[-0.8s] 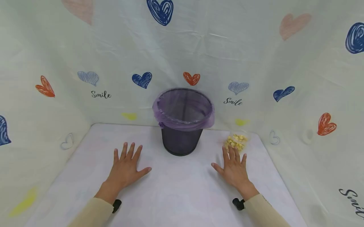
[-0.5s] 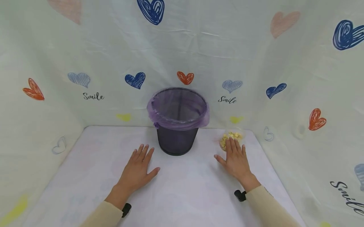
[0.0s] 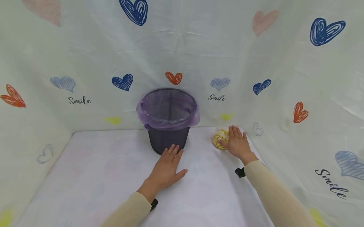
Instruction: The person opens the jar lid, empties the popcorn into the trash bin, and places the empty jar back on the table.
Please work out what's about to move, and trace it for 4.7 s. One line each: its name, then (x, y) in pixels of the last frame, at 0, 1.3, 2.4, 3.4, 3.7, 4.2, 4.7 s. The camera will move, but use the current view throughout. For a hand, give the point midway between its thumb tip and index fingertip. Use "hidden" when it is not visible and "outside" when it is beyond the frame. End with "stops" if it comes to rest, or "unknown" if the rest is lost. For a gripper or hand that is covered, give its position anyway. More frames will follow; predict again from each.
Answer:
clear plastic jar: (221, 139) (187, 160) (161, 168) (174, 167) (170, 168) (167, 169) (165, 170)
translucent jar lid: (225, 134) (188, 152) (161, 159) (181, 164) (177, 165) (173, 167) (171, 168)
yellow popcorn: (220, 140) (187, 162) (161, 169) (173, 168) (169, 170) (166, 171) (164, 172)
left hand: (182, 161) (182, 166) (156, 171) (174, 167) (169, 169) (166, 170) (166, 170)
right hand: (224, 134) (189, 161) unknown

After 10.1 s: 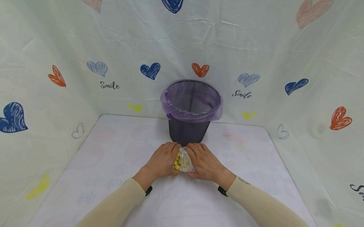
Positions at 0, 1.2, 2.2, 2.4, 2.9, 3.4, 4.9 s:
clear plastic jar: (180, 161) (180, 160) (179, 159) (179, 159) (179, 159) (179, 158) (175, 155)
right hand: (184, 162) (185, 159) (184, 160) (184, 159) (184, 158) (184, 158) (215, 153)

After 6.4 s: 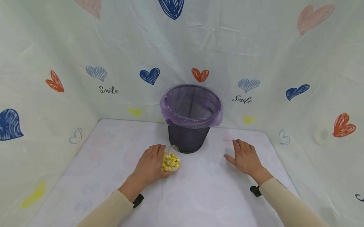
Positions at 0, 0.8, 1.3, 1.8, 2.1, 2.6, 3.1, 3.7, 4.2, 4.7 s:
clear plastic jar: (171, 160) (159, 141) (151, 117) (159, 95) (168, 95) (174, 97) (176, 96) stops
yellow popcorn: (170, 163) (158, 145) (151, 120) (159, 99) (169, 98) (178, 101) (176, 101) (177, 103) stops
left hand: (165, 161) (151, 144) (143, 120) (151, 94) (162, 93) (169, 94) (171, 93) (173, 88) stops
right hand: (229, 149) (210, 113) (208, 117) unknown

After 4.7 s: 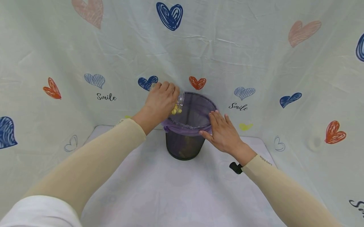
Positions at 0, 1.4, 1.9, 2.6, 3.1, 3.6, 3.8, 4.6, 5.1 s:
yellow popcorn: (177, 110) (187, 149) stops

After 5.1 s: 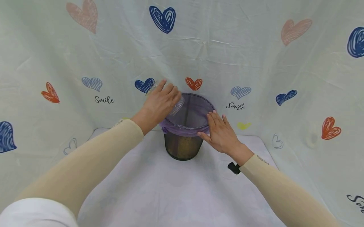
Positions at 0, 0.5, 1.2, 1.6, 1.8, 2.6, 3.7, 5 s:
clear plastic jar: (172, 101) (174, 102) (174, 101) (174, 101) (174, 102) (172, 99) (156, 101) (153, 146)
left hand: (171, 98) (172, 99) (171, 100) (171, 101) (171, 101) (170, 102) (150, 103) (146, 151)

